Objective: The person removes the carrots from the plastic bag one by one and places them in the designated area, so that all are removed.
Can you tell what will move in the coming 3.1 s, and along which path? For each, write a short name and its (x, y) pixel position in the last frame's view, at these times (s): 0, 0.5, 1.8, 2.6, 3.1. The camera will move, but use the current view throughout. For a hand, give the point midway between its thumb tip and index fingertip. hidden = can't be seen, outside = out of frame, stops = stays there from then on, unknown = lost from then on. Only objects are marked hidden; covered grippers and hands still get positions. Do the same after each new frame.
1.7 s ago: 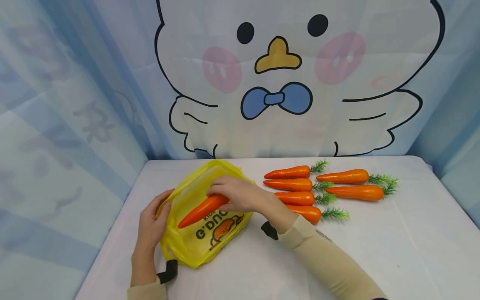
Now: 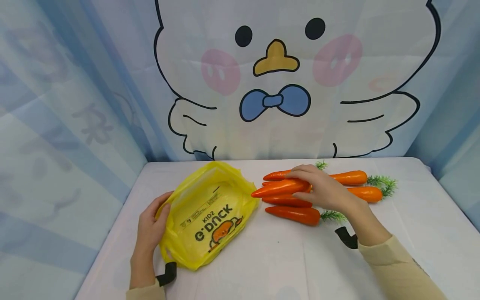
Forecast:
orange toy carrot: (283, 187) (310, 189) (357, 204) (360, 211) (360, 211)
right hand: (290, 187) (317, 188) (361, 204) (364, 211) (367, 210)

